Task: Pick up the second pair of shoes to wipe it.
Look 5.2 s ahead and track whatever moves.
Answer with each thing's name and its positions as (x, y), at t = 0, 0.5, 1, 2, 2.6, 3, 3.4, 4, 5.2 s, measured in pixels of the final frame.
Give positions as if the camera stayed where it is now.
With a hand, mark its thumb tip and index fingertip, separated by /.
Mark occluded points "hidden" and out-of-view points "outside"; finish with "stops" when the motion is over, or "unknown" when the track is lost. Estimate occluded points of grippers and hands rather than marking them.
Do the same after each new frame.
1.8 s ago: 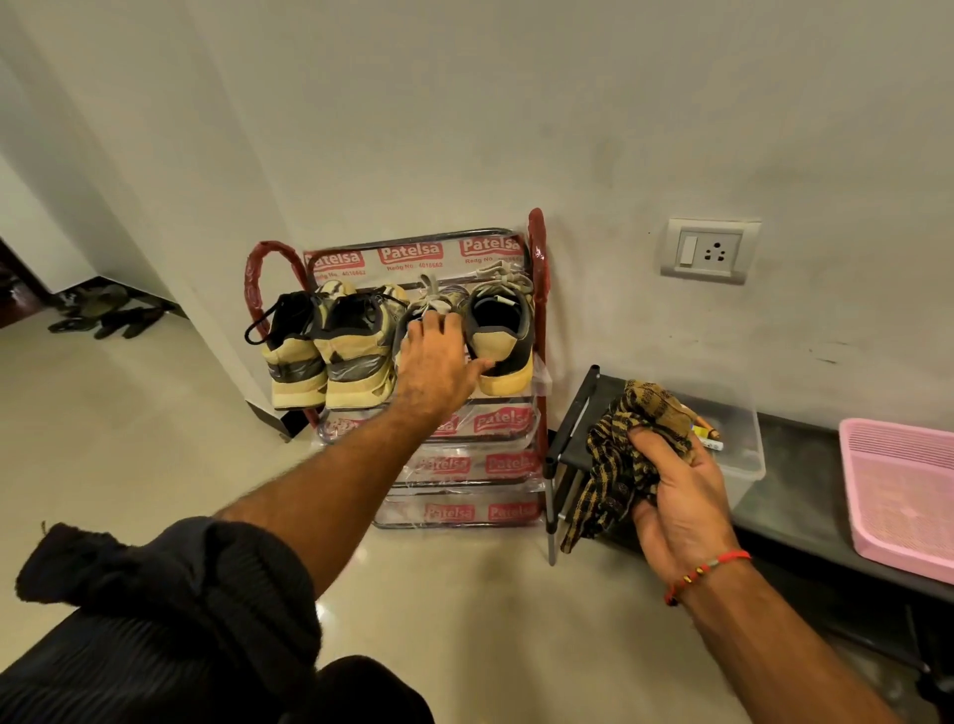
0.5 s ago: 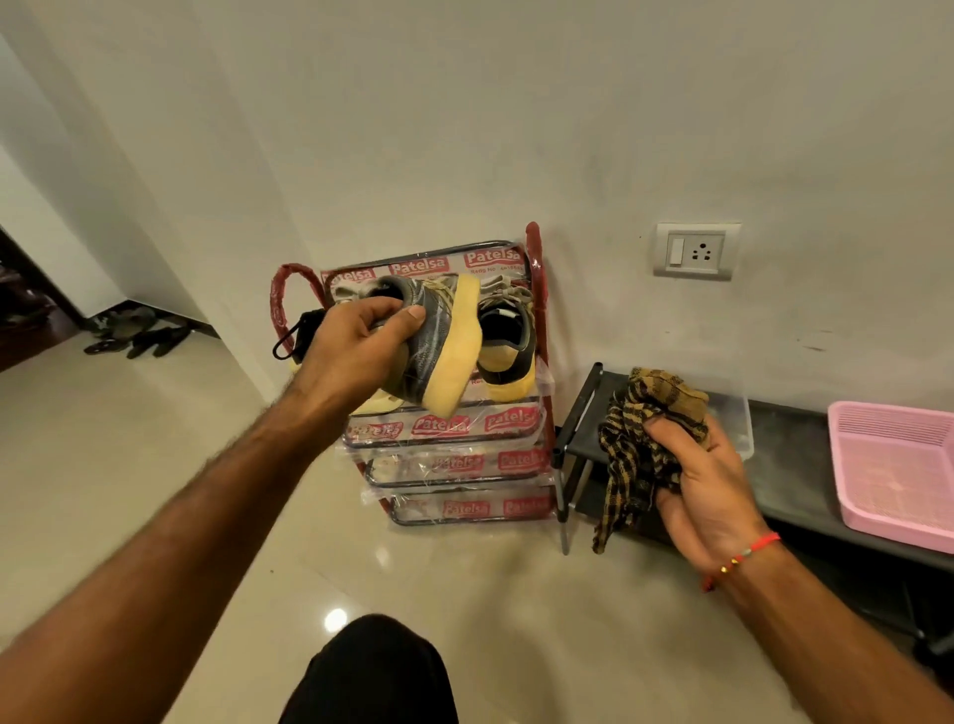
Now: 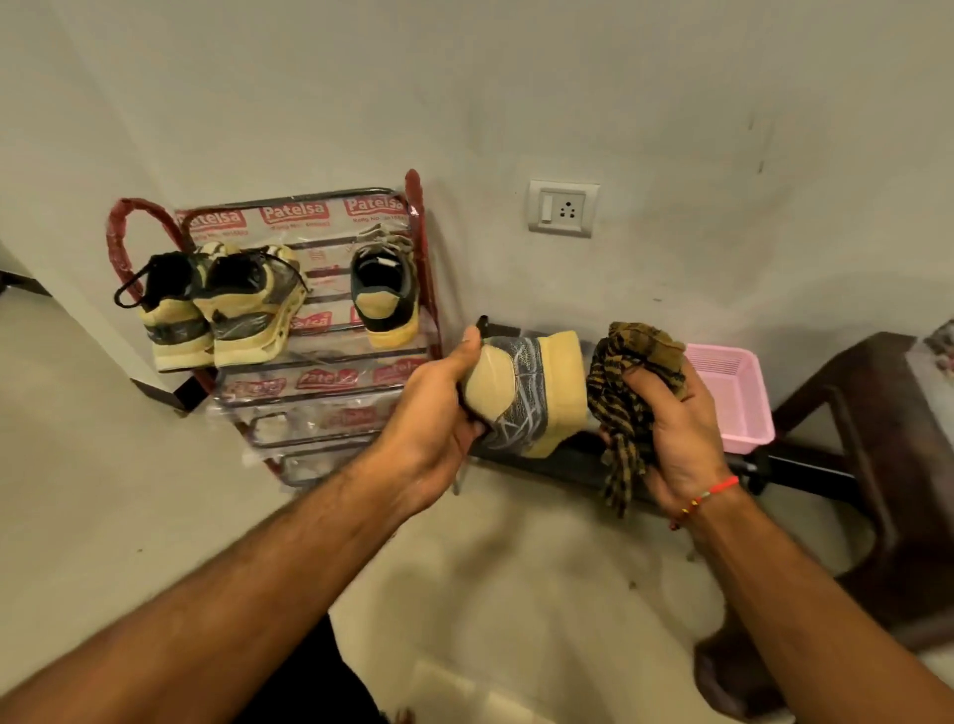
dark grey sneaker with yellow sole: (522, 393) (535, 435) (532, 406) (529, 387) (539, 442) (532, 429) (517, 402) (531, 391) (535, 466)
brown checkered cloth: (629, 396) (581, 405) (531, 476) (560, 441) (578, 407) (573, 420) (578, 428) (595, 399) (564, 425)
left hand: (478, 331)/(515, 346) (521, 398)/(553, 402) (505, 377)/(537, 384) (485, 366)/(515, 371) (530, 396)/(560, 401) (546, 415)/(567, 411) (546, 409)/(545, 394) (566, 426)/(573, 398) (525, 380)/(556, 395)
right hand: (622, 370)/(621, 341) (570, 424)/(564, 382) (531, 488)/(529, 451) (553, 442)/(558, 409) (594, 416)/(588, 374) (578, 422)/(572, 385) (577, 424)/(578, 392) (599, 399)/(592, 363) (577, 430)/(569, 389)

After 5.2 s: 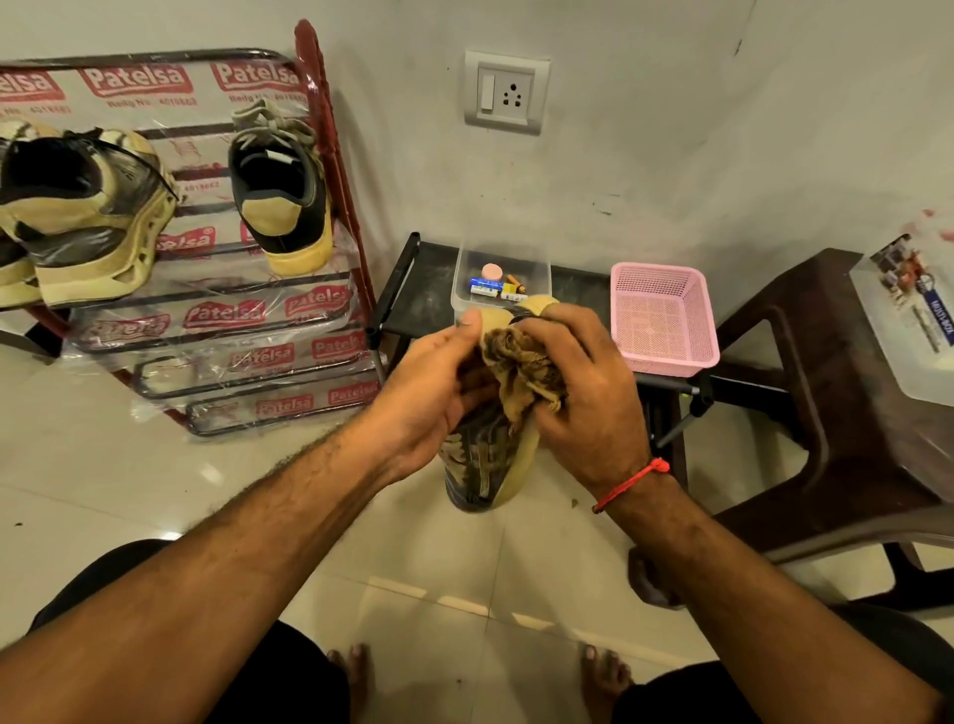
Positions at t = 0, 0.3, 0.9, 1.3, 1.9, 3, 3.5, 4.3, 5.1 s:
dark grey sneaker with yellow sole: (489, 418) (510, 413) (497, 429) (470, 355) (503, 435) (474, 272) (454, 339) (491, 341) (483, 389)
brown checkered cloth: (522, 367) (536, 345) (517, 349) (488, 414) (518, 363) (554, 358) (470, 439) (445, 447) (510, 362)
left hand: (473, 314)/(509, 329) (508, 352)/(524, 369) (441, 320)/(471, 329) (404, 309)/(442, 316) (443, 328)/(469, 339) (486, 359)/(496, 334) (426, 299)/(460, 324) (434, 298)/(467, 317) (467, 316)/(498, 331)
right hand: (537, 373)/(527, 323) (555, 359)/(535, 301) (525, 366)/(513, 323) (492, 388)/(495, 356) (518, 359)/(520, 323) (533, 347)/(529, 322) (456, 449)/(443, 400) (455, 415)/(451, 370) (518, 353)/(509, 313)

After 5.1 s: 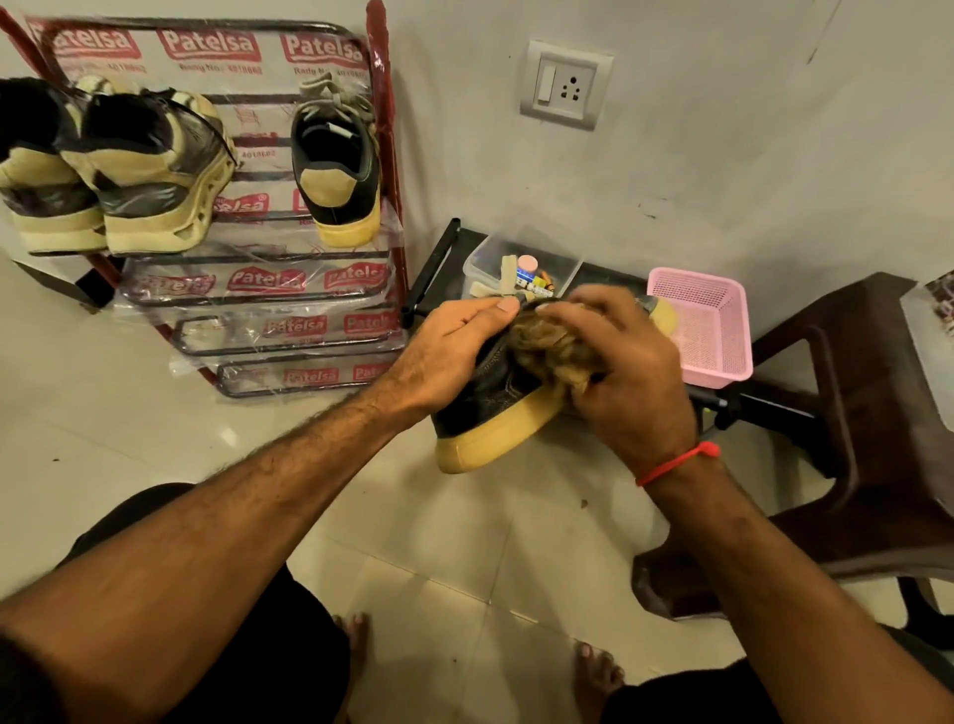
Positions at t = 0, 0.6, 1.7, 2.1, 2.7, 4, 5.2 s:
dark grey sneaker with yellow sole: (522, 373) (538, 334) (525, 362) (538, 370) (543, 324) (522, 311) (557, 301)
brown checkered cloth: (552, 349) (503, 398) (569, 346) (593, 334) (543, 367) (521, 385) (513, 363)
left hand: (514, 300)/(542, 319) (490, 281)/(516, 313) (496, 293)/(512, 338) (512, 305)/(512, 353) (486, 284)/(505, 327) (435, 286)/(499, 315) (478, 284)/(491, 281)
right hand: (562, 342)/(556, 301) (527, 387)/(525, 344) (558, 346)/(564, 307) (593, 336)/(597, 294) (532, 376)/(537, 333) (513, 396)/(516, 350) (532, 357)/(537, 321)

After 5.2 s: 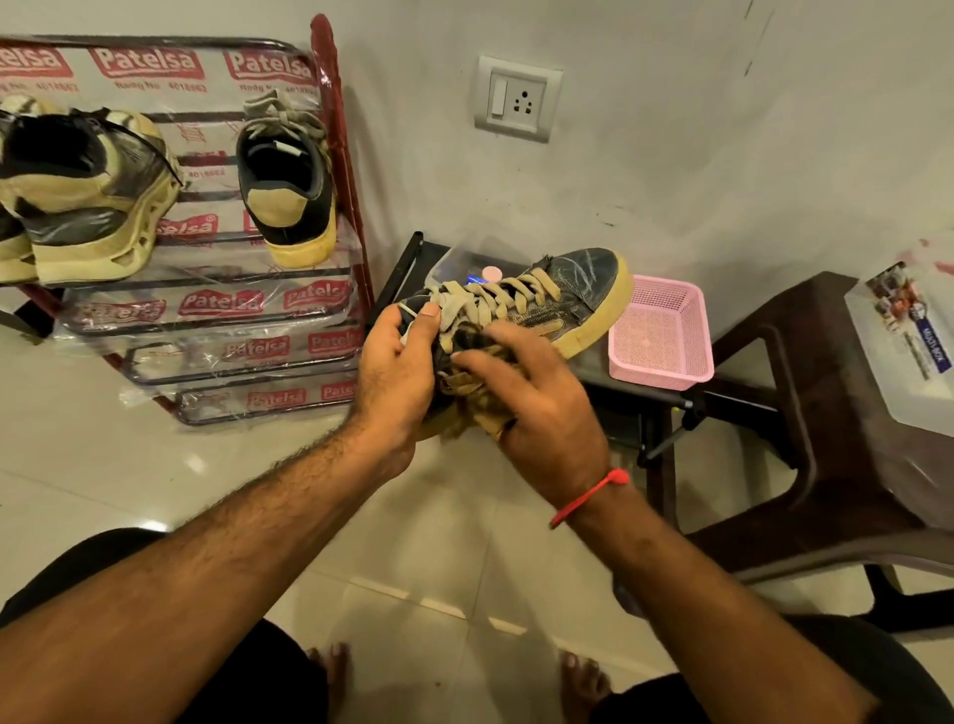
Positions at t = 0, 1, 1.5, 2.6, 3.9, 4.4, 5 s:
dark grey sneaker with yellow sole: (514, 316) (490, 347) (483, 352) (490, 342) (471, 367) stops
brown checkered cloth: (474, 381) (568, 335) (521, 328) (515, 336) (522, 338) (575, 383) (570, 371)
left hand: (433, 302)/(447, 298) (430, 309)/(447, 321) (435, 312)/(450, 332) (436, 307)/(452, 318) (421, 317)/(440, 331) stops
right hand: (493, 374)/(496, 337) (572, 338)/(570, 292) (509, 349)/(542, 281) (536, 347)/(520, 308) (524, 348)/(521, 316) (589, 298)/(575, 321) (593, 296)/(591, 299)

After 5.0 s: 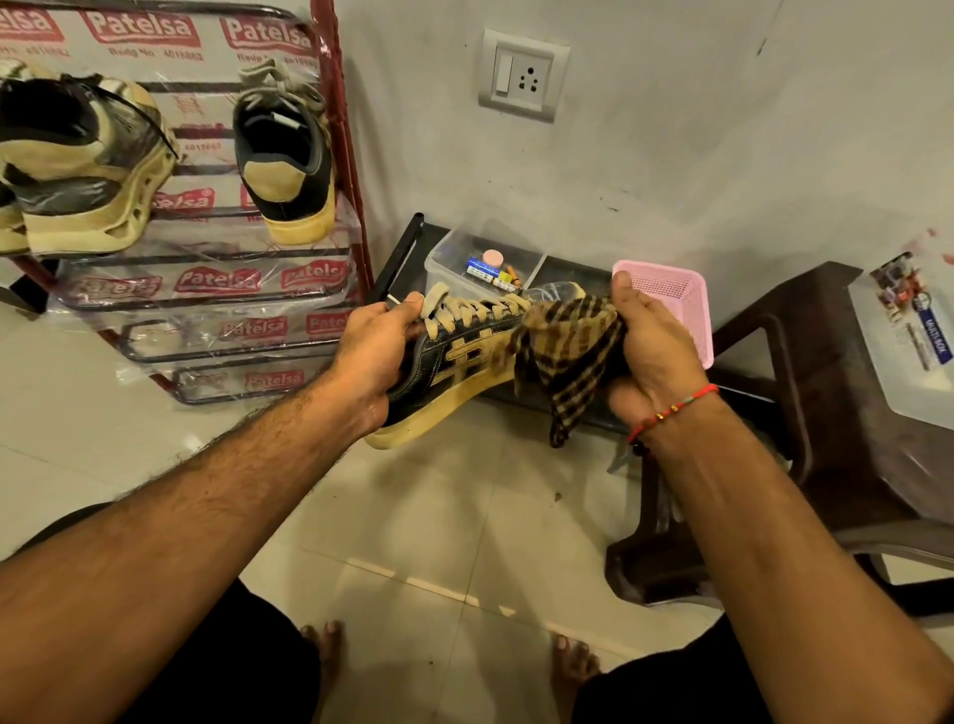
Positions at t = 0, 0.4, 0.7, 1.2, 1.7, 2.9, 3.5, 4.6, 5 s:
dark grey sneaker with yellow sole: (474, 352) (476, 359) (480, 356) (473, 360) (469, 356) (450, 360) (456, 375) (468, 347) (484, 330)
brown checkered cloth: (569, 354) (547, 312) (589, 295) (508, 338) (509, 319) (494, 341) (499, 346) (549, 305) (441, 381)
left hand: (420, 297)/(438, 310) (425, 302)/(439, 316) (427, 301)/(441, 315) (424, 303)/(442, 318) (416, 303)/(435, 316) (400, 300)/(419, 313) (414, 313)/(437, 325) (403, 303)/(427, 314) (405, 299)/(427, 314)
right hand: (595, 277)/(592, 281) (597, 288)/(601, 251) (628, 258)/(645, 225) (502, 373)/(496, 291) (521, 360)/(487, 294) (490, 371)/(497, 299) (499, 383)/(473, 315) (556, 337)/(542, 284) (469, 390)/(441, 348)

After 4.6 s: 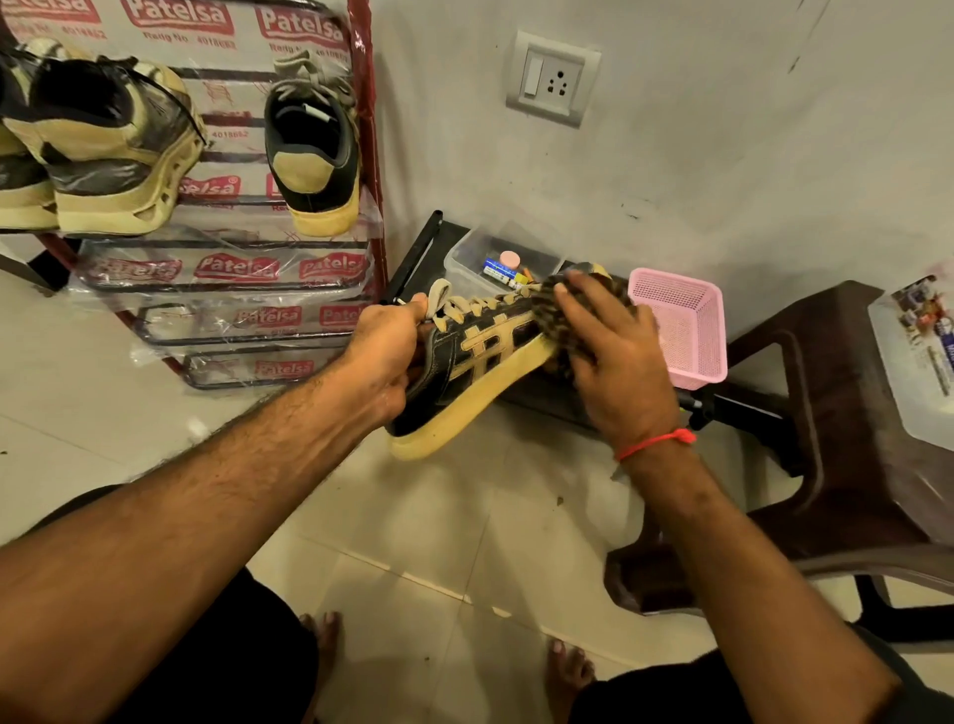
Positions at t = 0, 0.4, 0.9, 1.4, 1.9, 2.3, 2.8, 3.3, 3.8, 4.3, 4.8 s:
dark grey sneaker with yellow sole: (487, 348) (505, 331) (473, 338) (463, 329) (443, 332) (451, 394) (456, 444) (451, 443) (418, 397) (414, 402) (396, 384)
brown checkered cloth: (571, 311) (460, 380) (517, 355) (514, 363) (528, 366) (474, 392) (447, 413) (434, 416) (463, 438) (430, 457) (425, 445)
left hand: (426, 300)/(449, 312) (428, 297)/(448, 313) (406, 301)/(422, 308) (407, 274)/(429, 287) (385, 244)/(404, 269) (451, 275)/(434, 310) (464, 311)/(450, 345) (467, 309)/(457, 339) (429, 281)/(415, 309) (447, 294)/(436, 322) (400, 287)/(392, 317)
right hand: (576, 342)/(565, 288) (488, 390)/(462, 347) (518, 372)/(500, 341) (519, 384)/(503, 339) (539, 374)/(526, 310) (484, 409)/(464, 353) (457, 449)/(434, 409) (437, 445)/(424, 410) (469, 453)/(447, 427) (425, 476)/(410, 445) (434, 465)/(430, 446)

